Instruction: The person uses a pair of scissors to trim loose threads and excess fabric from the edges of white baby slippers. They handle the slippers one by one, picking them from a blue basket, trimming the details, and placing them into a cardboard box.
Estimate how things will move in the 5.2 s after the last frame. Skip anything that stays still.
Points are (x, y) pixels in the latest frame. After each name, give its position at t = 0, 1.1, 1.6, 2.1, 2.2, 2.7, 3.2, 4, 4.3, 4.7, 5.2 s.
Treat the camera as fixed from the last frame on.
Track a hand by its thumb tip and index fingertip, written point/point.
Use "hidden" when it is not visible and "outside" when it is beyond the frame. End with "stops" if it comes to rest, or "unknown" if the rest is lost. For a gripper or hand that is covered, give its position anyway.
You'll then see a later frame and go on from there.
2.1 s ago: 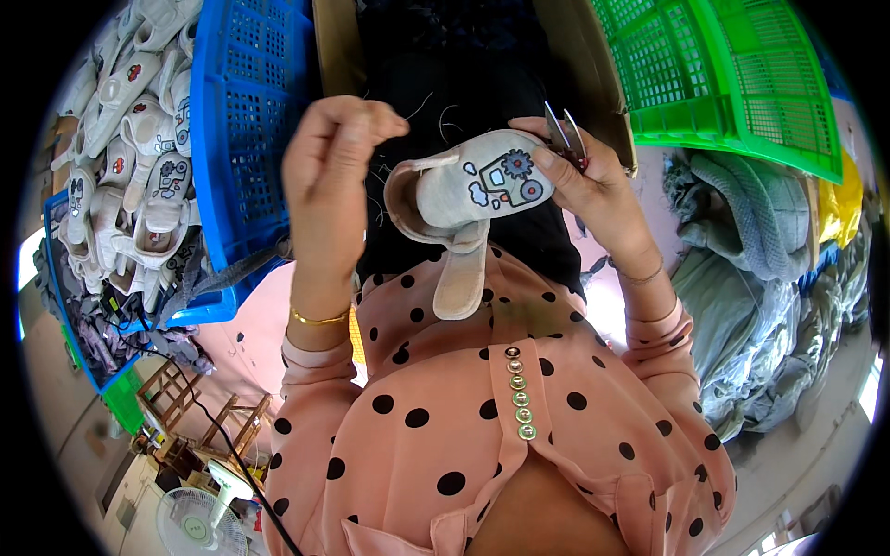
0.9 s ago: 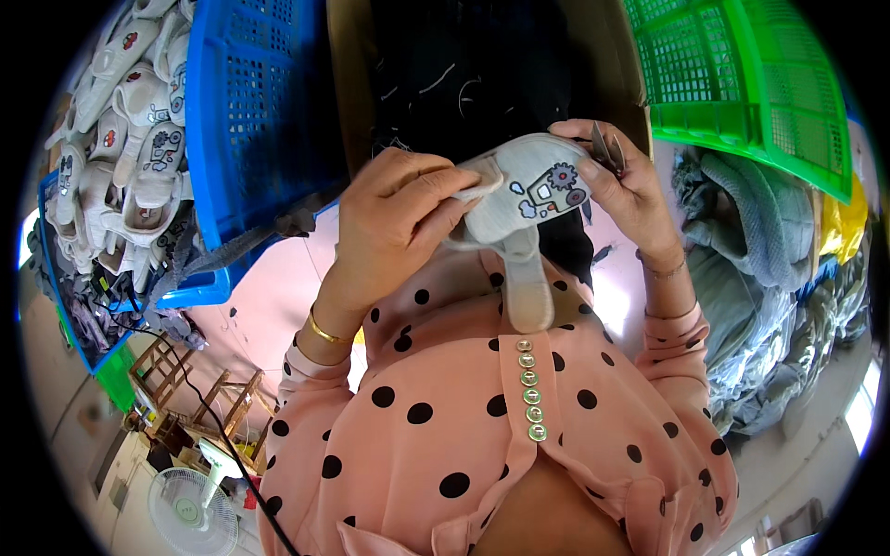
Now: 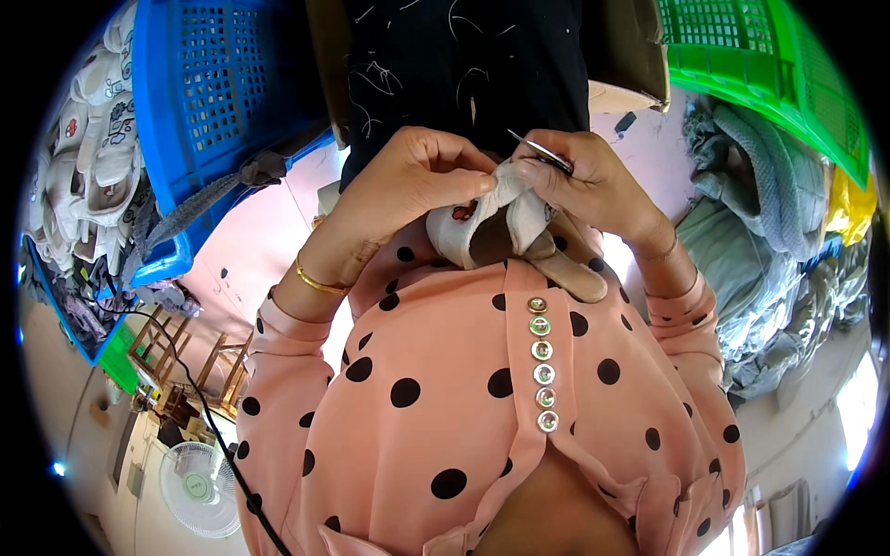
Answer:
white baby slipper with tractor design: (492, 222) (493, 211) (494, 211) (494, 210) (494, 210) (498, 205) (505, 199) (514, 192) (514, 194) (517, 185) (478, 135)
small thread scissors: (545, 154) (530, 166) (529, 164) (529, 165) (530, 164) (548, 140) (551, 130) (548, 121) (541, 124) (541, 124) (574, 107)
left hand: (490, 181)/(497, 176) (484, 167)/(491, 164) (486, 166)/(493, 166) (485, 166)/(492, 164) (484, 165)/(491, 163) (493, 163)/(499, 155) (381, 83)/(378, 57) (463, 175)/(475, 155) (459, 155)/(461, 143) (500, 161)/(485, 146) (348, 96)/(357, 115)
right hand: (517, 173)/(520, 163) (533, 184)/(563, 165) (529, 181)/(562, 167) (527, 181)/(568, 167) (525, 181)/(566, 168) (520, 158)/(525, 152) (525, 148)/(541, 154) (529, 141)/(536, 150) (521, 142)/(529, 152) (518, 136)/(526, 140) (542, 113)/(551, 112)

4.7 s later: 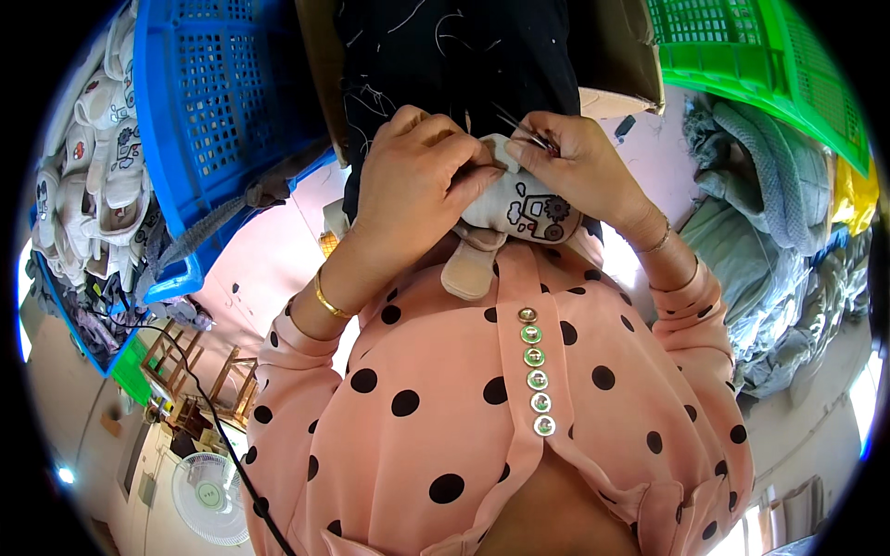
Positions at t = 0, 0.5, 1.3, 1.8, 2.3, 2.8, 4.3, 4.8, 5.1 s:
white baby slipper with tractor design: (510, 199) (469, 152) (491, 126) (491, 74) (475, 59) (477, 60) (472, 123) stops
small thread scissors: (531, 136) (562, 118) (600, 109) (637, 134) (616, 138) (576, 135) (530, 140) (500, 146) (493, 141)
left hand: (492, 176)/(476, 162) (338, 124)/(348, 141) (448, 146)/(463, 142) (397, 126)/(372, 147) (465, 136)/(458, 111) (489, 160)/(507, 138) (493, 167)/(485, 159) (484, 160)/(479, 162) (483, 158)/(476, 157)
right hand: (509, 150)/(518, 153) (530, 126)/(540, 124) (556, 122)/(565, 82) (574, 124)/(588, 65) (564, 116)/(570, 83) (540, 127)/(534, 174) (513, 155)/(544, 140) (540, 169)/(545, 161) (517, 182)/(536, 170)

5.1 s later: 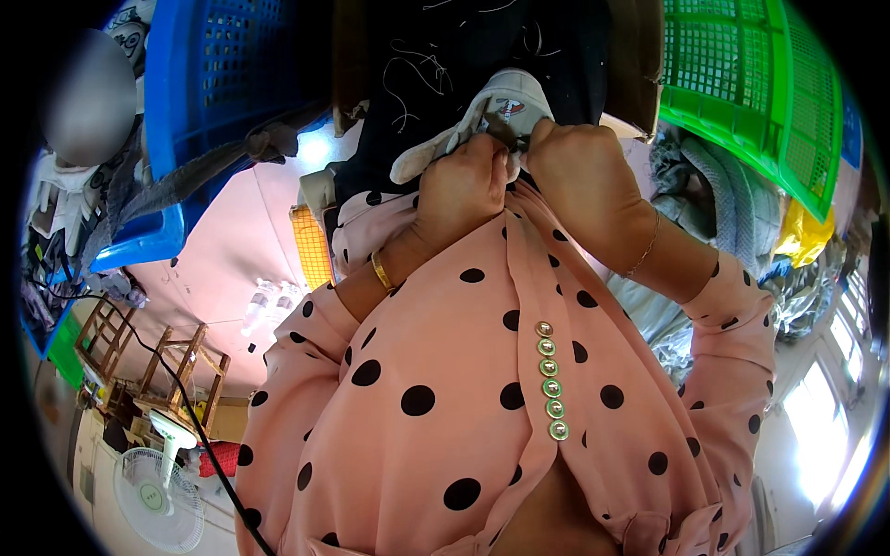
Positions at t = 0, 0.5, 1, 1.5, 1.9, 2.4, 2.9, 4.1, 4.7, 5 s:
white baby slipper with tractor design: (501, 120) (502, 118) (503, 119) (517, 123) (536, 130) (505, 137) (519, 142) (504, 183) (503, 189) (508, 200)
small thread scissors: (519, 140) (519, 140) (532, 136) (551, 97) (593, 99) hidden hidden (559, 127) (556, 125) (555, 134)
left hand: (505, 154)/(497, 152) (507, 149)/(501, 151) (500, 154)/(495, 154) (494, 141)/(501, 138) (547, 77)/(592, 33) (513, 138)/(510, 133) (517, 130)/(506, 124) (524, 133)/(523, 130) (527, 135)/(527, 132) (528, 144)/(530, 137)
right hand: (534, 183)/(555, 176) (556, 161)/(559, 162) (543, 159)/(568, 144) (540, 108)/(560, 93) (586, 113)/(610, 105) (545, 132)/(559, 135) (558, 124)/(562, 118) (597, 153)/(595, 155) (591, 153)/(587, 156) (584, 167)/(588, 156)

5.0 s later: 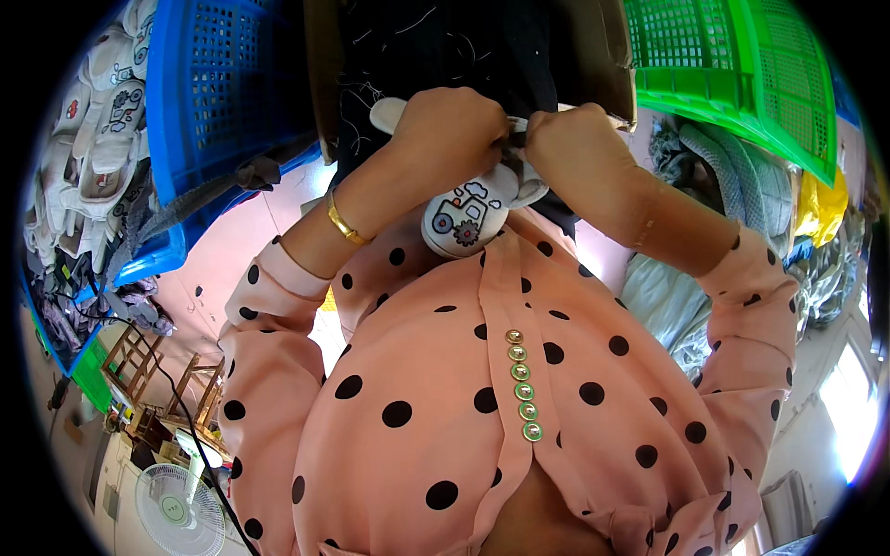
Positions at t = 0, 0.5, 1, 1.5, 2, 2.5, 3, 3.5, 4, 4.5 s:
white baby slipper with tractor design: (476, 203) (475, 187) (481, 191) (464, 177) (501, 156) (474, 147) (475, 94) (481, 55) (521, 30) (505, 41)
small thread scissors: (517, 133) (535, 122) (523, 125) (529, 122) (549, 112) (533, 144) (544, 42) outside outside (635, 60)
left hand: (487, 146)/(490, 140) (444, 76)/(459, 47) (481, 142)/(487, 124) (352, 21)/(365, 11) (479, 163)/(506, 125) (450, 201)/(453, 199) (445, 160)/(446, 169) (449, 137)/(443, 133) (394, 76)/(319, 27) (401, 31)/(402, 15)
right hand: (551, 161)/(553, 149) (527, 143)/(539, 142) (525, 143)/(534, 139) (525, 138)/(536, 132) (543, 124)/(557, 109) (503, 160)/(523, 113) (513, 73)/(518, 53) (539, 18)/(528, 19) outside (572, 57)/(623, 28)

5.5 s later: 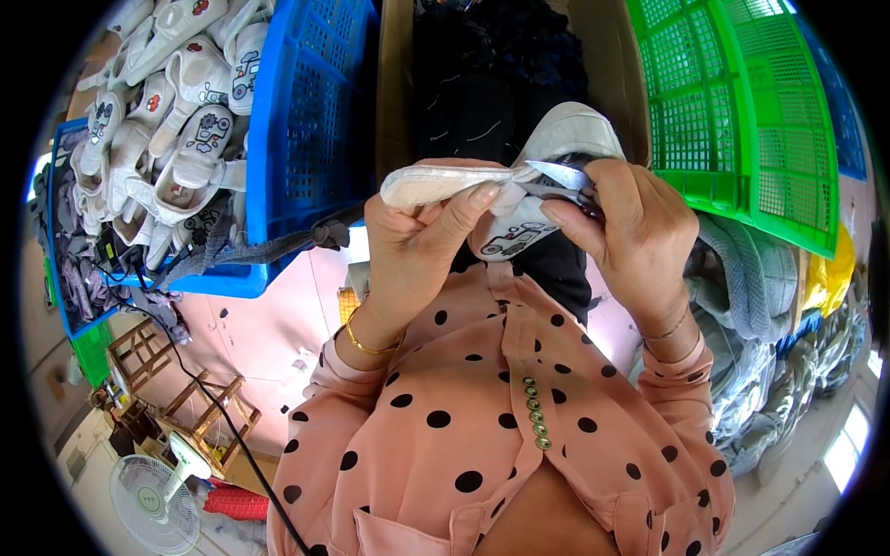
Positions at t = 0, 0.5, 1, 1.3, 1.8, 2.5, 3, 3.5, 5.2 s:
white baby slipper with tractor design: (540, 188) (541, 189) (528, 201) (532, 223) (522, 199) (512, 241) (511, 242) (510, 241) (518, 221)
small thread scissors: (567, 183) (564, 183) (560, 182) (602, 148) (560, 204) (538, 251) (532, 242) (521, 250) (592, 174)
left hand: (487, 192)/(495, 170) (488, 196)/(492, 173) (487, 195)/(496, 174) (486, 195)/(495, 183) (504, 245)/(508, 217) (505, 266)/(508, 249) (498, 246)/(492, 244) (494, 248)/(488, 247) (460, 171)/(502, 191)

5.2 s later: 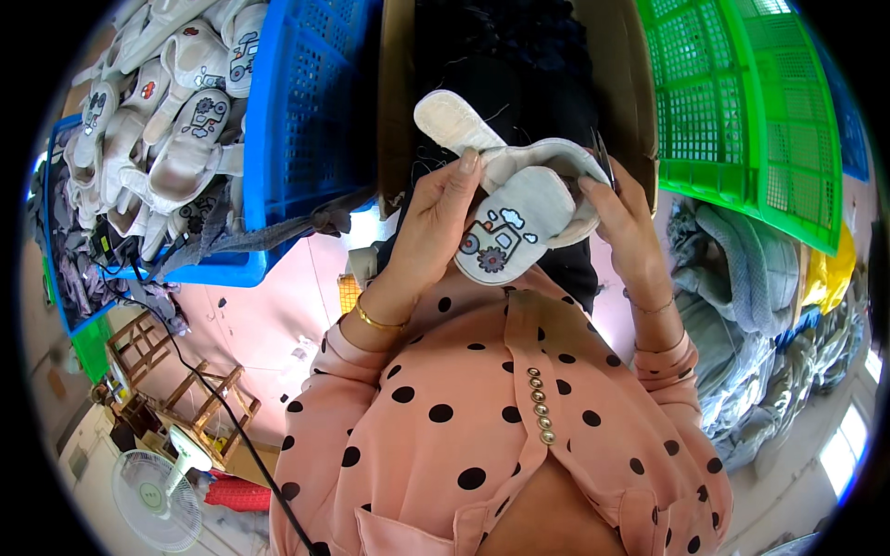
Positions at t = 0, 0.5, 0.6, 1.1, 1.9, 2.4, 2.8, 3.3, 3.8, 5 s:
white baby slipper with tractor design: (528, 206) (545, 211) (545, 212) (547, 206) (592, 151) (579, 165) (569, 177) (537, 134) (523, 135) hidden
small thread scissors: (604, 160) (619, 157) (622, 158) (631, 156) (661, 121) (616, 127) (634, 127) (605, 158) (606, 187) (640, 124)
left hand: (470, 153)/(511, 175) (451, 128)/(483, 135) (439, 124)/(482, 139) (422, 108)/(479, 134) (549, 274)/(553, 274) (531, 217)/(555, 190) (524, 212)/(527, 212) (507, 158)/(491, 154) (503, 166)/(511, 145) (237, 45)/(216, 23)
right hand: (585, 181)/(575, 160) (602, 181)/(586, 159) (604, 180)/(587, 158) (610, 176)/(594, 147) (637, 133)/(622, 100) (603, 152)/(616, 119) (616, 140)/(615, 100) (584, 187)/(573, 128) (579, 226)/(579, 132) (622, 128)/(608, 130)

